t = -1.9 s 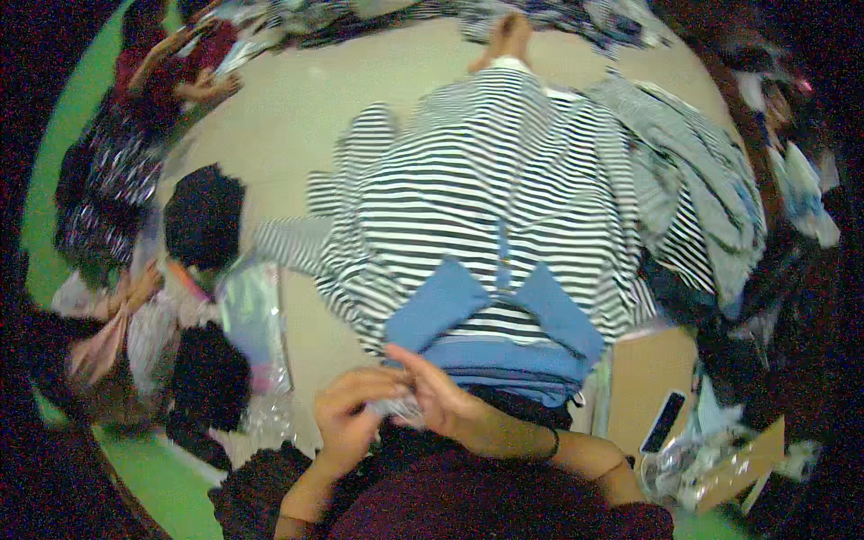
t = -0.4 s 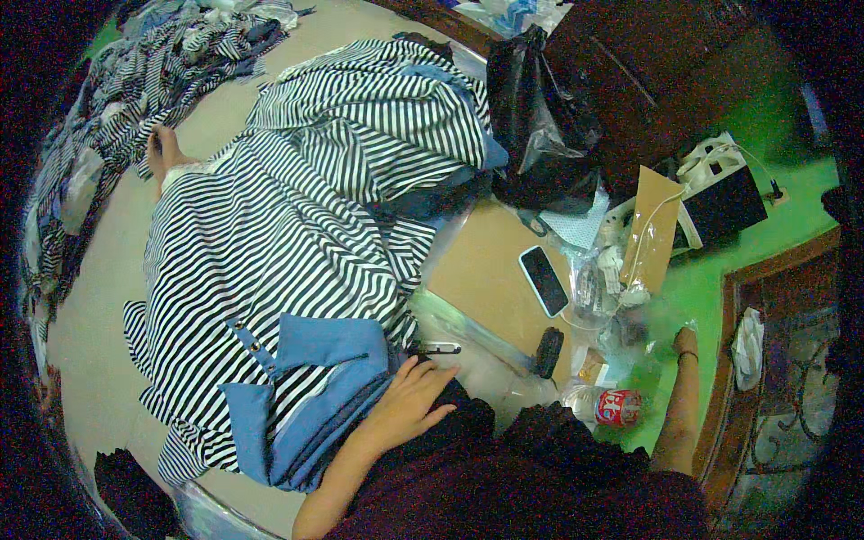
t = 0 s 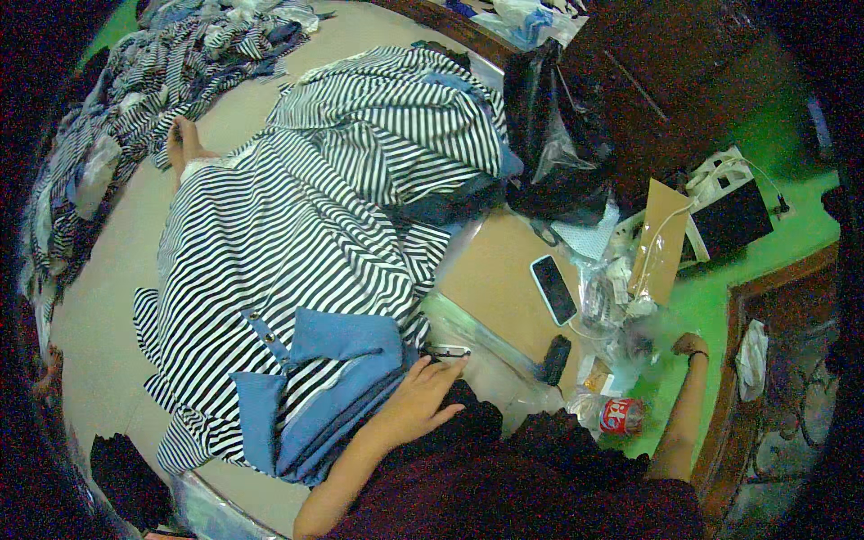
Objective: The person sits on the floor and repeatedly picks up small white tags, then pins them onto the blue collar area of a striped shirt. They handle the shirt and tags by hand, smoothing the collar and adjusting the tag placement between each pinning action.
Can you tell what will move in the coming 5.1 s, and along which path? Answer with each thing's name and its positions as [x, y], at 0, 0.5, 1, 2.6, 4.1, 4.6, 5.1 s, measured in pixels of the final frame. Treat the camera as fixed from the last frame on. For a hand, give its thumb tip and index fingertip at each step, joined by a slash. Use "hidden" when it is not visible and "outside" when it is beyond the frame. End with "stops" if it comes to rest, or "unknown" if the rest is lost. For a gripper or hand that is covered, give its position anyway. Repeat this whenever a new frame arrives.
brown cardboard strip: [663, 240] [663, 240] [663, 240] [706, 235] [538, 246] stops
left hand: [462, 406]/[465, 362] [410, 421]/[408, 387] [312, 421]/[270, 378] unknown
right hand: [678, 346]/[683, 351] [520, 214]/[520, 171] [371, 380]/[357, 328] [725, 248]/[730, 247] [670, 286]/[665, 285] [655, 303]/[652, 294] [651, 305]/[648, 294]

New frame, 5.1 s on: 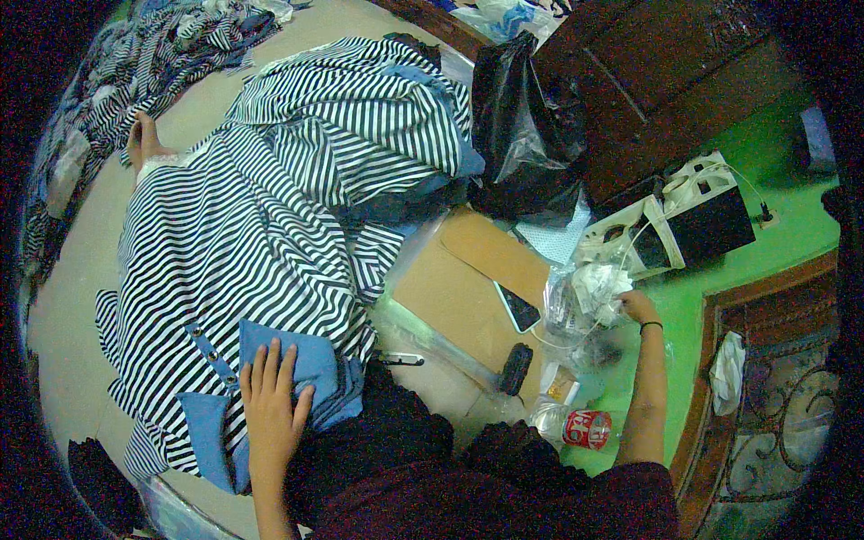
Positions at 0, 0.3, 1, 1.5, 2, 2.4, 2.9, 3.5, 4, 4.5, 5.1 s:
bunch of white tags: hidden hidden hidden hidden hidden hidden hidden hidden [635, 286] [608, 288] [613, 289]
right hand: [620, 311]/[617, 299] [646, 293]/[645, 279] [647, 290]/[651, 270] [625, 304]/[631, 280] [611, 308]/[617, 289] [612, 306]/[615, 300] [630, 297]/[633, 287] [610, 308]/[611, 294] [661, 281]/[663, 272] [619, 300]/[620, 281] [626, 297]/[632, 281]

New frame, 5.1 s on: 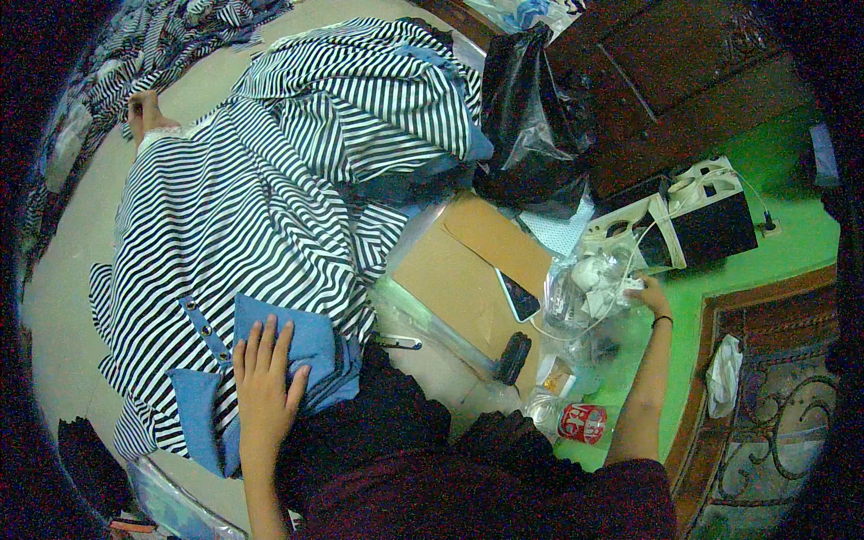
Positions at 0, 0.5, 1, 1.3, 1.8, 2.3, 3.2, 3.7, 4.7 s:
bunch of white tags: [614, 283] [639, 280] [689, 230] [496, 267] [439, 292] [438, 300] stops
small white box of gold pins: [553, 370] [553, 370] [553, 370] [553, 370] [553, 370] [552, 367] [551, 362] [552, 362] [511, 320]
right hand: [626, 294]/[633, 278] [660, 282]/[665, 274] [703, 235]/[706, 225] [518, 270]/[519, 258] [451, 332]/[448, 304] [554, 352]/[563, 346] [544, 371]/[554, 362] [543, 364]/[551, 359] [499, 342]/[508, 331]

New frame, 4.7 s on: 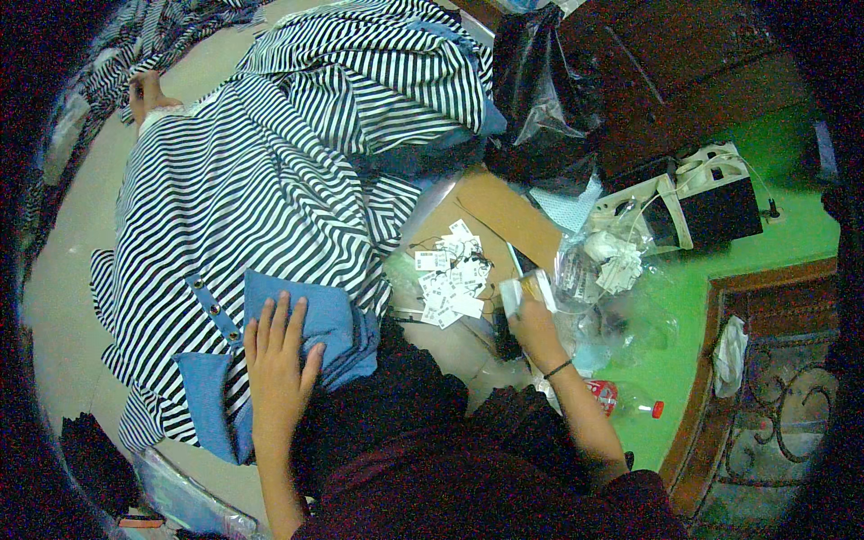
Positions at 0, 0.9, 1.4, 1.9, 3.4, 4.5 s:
small white box of gold pins: [528, 293] [511, 304] stops
small safety pin: hidden hidden hidden [514, 302] [338, 361] [346, 353]
left hand: [316, 345]/[298, 302] [316, 347]/[298, 304] [318, 347]/[299, 304] [318, 347]/[300, 306] [336, 365]/[333, 366] [348, 359]/[343, 350]
right hand: [512, 317]/[521, 307] [502, 320]/[508, 309] [504, 304]/[511, 304] [513, 305]/[515, 305] [350, 365]/[341, 355] [443, 247]/[445, 243]

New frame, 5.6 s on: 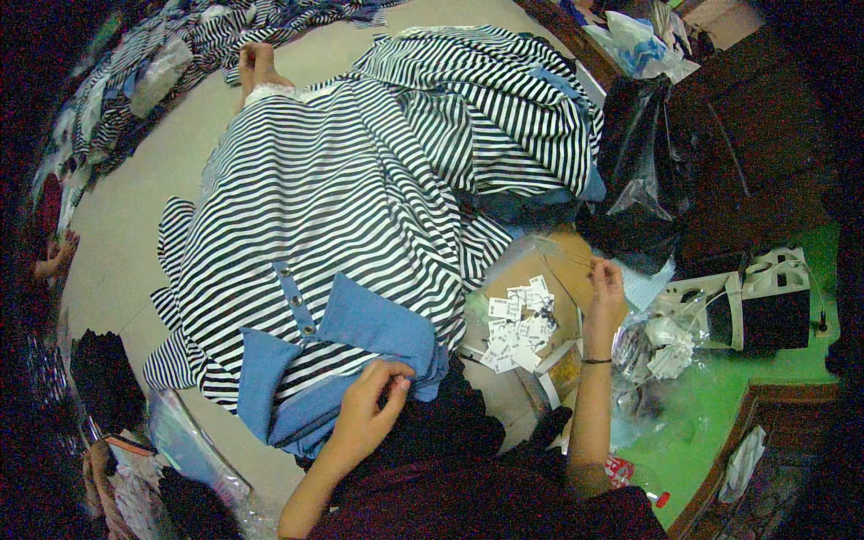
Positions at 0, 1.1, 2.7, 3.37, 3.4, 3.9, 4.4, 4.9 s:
striped shirt with blue collar: [311, 220] [287, 246] [282, 250] stops
white barcode tag with string: [606, 277] [434, 320] [410, 328] [407, 328] stops
small safety pin: [408, 377] [352, 405] [358, 399] [360, 399] [360, 398] [358, 413] [339, 392] [340, 392]
left hand: [406, 382]/[407, 375] [331, 418]/[342, 403] [360, 396]/[353, 391] [362, 397]/[353, 390] [361, 398]/[353, 391] [357, 416]/[367, 413] [339, 403]/[329, 388] [341, 402]/[332, 387]
right hand: [598, 264]/[596, 261] [361, 378]/[364, 367] [359, 398]/[353, 386] [352, 395]/[349, 385] [353, 395]/[350, 385] [351, 391]/[351, 382] stops

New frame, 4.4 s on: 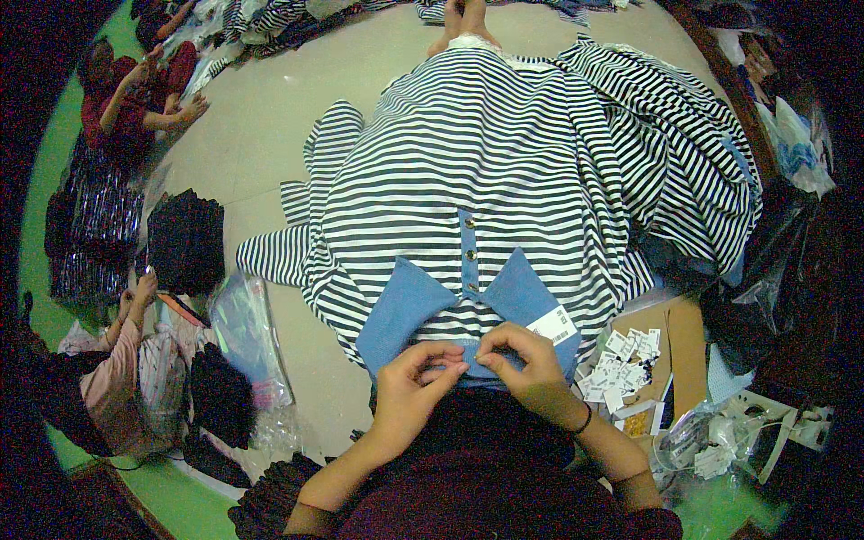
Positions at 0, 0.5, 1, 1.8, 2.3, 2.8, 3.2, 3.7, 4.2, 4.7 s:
striped shirt with blue collar: [467, 201] [467, 202] [465, 202] [464, 202] [464, 202] [464, 200] [460, 195] [465, 197] [467, 141] [466, 128]
white barcode tag with string: [551, 327] [546, 329] [543, 327] [540, 328] [539, 328] [544, 313] [484, 258] [483, 283] hidden hidden
left hand: [463, 370]/[458, 352] [463, 370]/[460, 351] [456, 356]/[450, 352] [451, 352]/[451, 358] [450, 355]/[447, 356] [419, 379]/[416, 358] [391, 391]/[381, 369] [362, 376]/[359, 358] [362, 188]/[347, 168] [376, 144]/[366, 131]
right hand: [480, 361]/[483, 354] [476, 361]/[478, 354] [465, 372]/[469, 349] [467, 366]/[470, 354] [470, 372]/[469, 354] [547, 311]/[556, 280] [490, 249]/[492, 202] [559, 387]/[568, 361] [556, 174]/[564, 174] [532, 150]/[540, 129]

